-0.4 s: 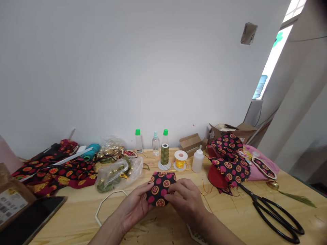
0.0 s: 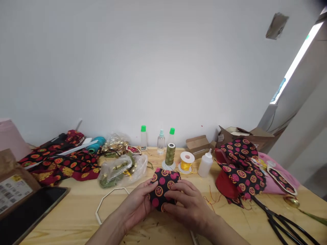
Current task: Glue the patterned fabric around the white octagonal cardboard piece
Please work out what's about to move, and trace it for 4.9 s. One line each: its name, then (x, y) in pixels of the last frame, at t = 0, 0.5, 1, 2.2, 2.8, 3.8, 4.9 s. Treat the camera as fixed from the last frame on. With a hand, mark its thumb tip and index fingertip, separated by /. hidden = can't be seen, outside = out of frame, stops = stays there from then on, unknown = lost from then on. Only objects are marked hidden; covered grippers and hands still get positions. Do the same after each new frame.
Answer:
black patterned fabric piece: (163, 189) (172, 199) (172, 202) (173, 195) stops
left hand: (161, 183)/(166, 178) (169, 189)/(176, 182) (171, 193)/(177, 185) (171, 190)/(175, 181) (169, 190)/(173, 180) (168, 187)/(172, 178) (169, 190)/(173, 185)
right hand: (168, 208)/(165, 209) (176, 186)/(174, 178) (177, 183)/(176, 185) (181, 178)/(177, 184) (183, 177)/(178, 187) (179, 185)/(177, 179) (178, 187)/(176, 190)

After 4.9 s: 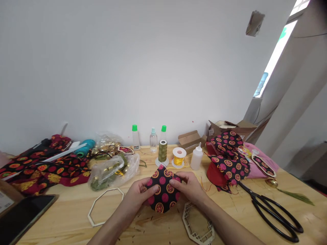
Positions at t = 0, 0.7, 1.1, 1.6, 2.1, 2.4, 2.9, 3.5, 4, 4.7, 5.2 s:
black patterned fabric piece: (163, 189) (166, 186) (167, 186) (169, 192) (168, 193) (168, 190) (168, 197) (168, 195) (165, 205) (167, 209) (141, 176)
left hand: (160, 186)/(165, 180) (156, 180)/(164, 177) (161, 187)/(165, 175) (161, 190)/(167, 179) (160, 187)/(165, 175) (160, 186)/(165, 175) (162, 184)/(166, 181) (160, 182)/(166, 175) (159, 188)/(161, 178) (164, 203)/(168, 193) (138, 171)/(139, 163)
right hand: (169, 181)/(168, 185) (172, 178)/(169, 177) (172, 178)/(169, 176) (171, 179)/(170, 172) (172, 179)/(172, 176) (172, 180)/(171, 175) (169, 181)/(168, 181) (169, 179)/(166, 179) (167, 188)/(166, 186) (164, 191)/(163, 192) (177, 171)/(170, 179)

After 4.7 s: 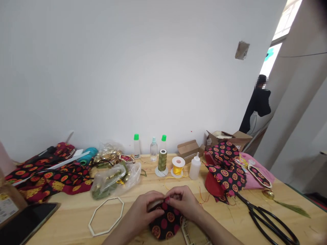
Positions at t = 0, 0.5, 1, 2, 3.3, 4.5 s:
black patterned fabric piece: (166, 219) (142, 184) (136, 191) (139, 193) stops
white octagonal cardboard piece: hidden (163, 217) (163, 217) (171, 205) (175, 221) (171, 238)
left hand: (164, 212)/(167, 202) (139, 179)/(140, 172) (138, 180)/(138, 173) (141, 178)/(145, 174) stops
right hand: (164, 200)/(163, 201) (176, 180)/(170, 189) (191, 226)/(183, 217) (186, 183)/(166, 187) (183, 202)/(166, 195) (178, 244)/outside

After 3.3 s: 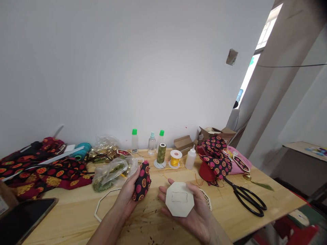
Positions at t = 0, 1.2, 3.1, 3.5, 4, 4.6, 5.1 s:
black patterned fabric piece: (142, 181) (143, 181) (147, 188) (143, 186) (145, 192) (162, 230) (150, 225)
white octagonal cardboard piece: (180, 199) (178, 212) (166, 213) stops
white glue squeeze bottle: (191, 159) (191, 159) hidden (192, 150) (205, 143) (192, 149) (181, 162)
left hand: (143, 169)/(146, 165) (144, 170)/(147, 165) (149, 174)/(152, 174) (146, 172)/(149, 170) (149, 177)/(151, 176) (164, 216)/(168, 213) (145, 208)/(148, 205)
right hand: (187, 184)/(170, 180) (185, 215)/(178, 222) unknown

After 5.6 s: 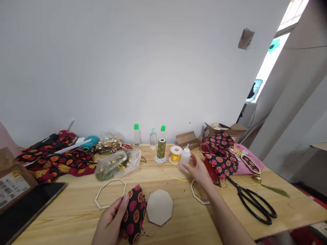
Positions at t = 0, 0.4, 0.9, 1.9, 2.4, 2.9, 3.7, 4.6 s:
octagonal wooden lattice frame: (201, 191) (205, 188) (215, 182) (210, 197) (209, 197) (230, 186) (162, 206) (161, 205)
left hand: (132, 196)/(135, 194) (133, 197)/(135, 194) (135, 197)/(136, 195) (134, 197)/(136, 194) (134, 198)/(136, 193) (129, 196)/(129, 191) (126, 198)/(126, 194) (126, 198)/(126, 195)
right hand: (183, 165)/(187, 155) (212, 200)/(206, 200) (222, 177)/(220, 176) (213, 208)/(215, 189) (220, 204)/(223, 199) (233, 201)/(236, 197) (166, 228)/(167, 200) (168, 225)/(167, 198)

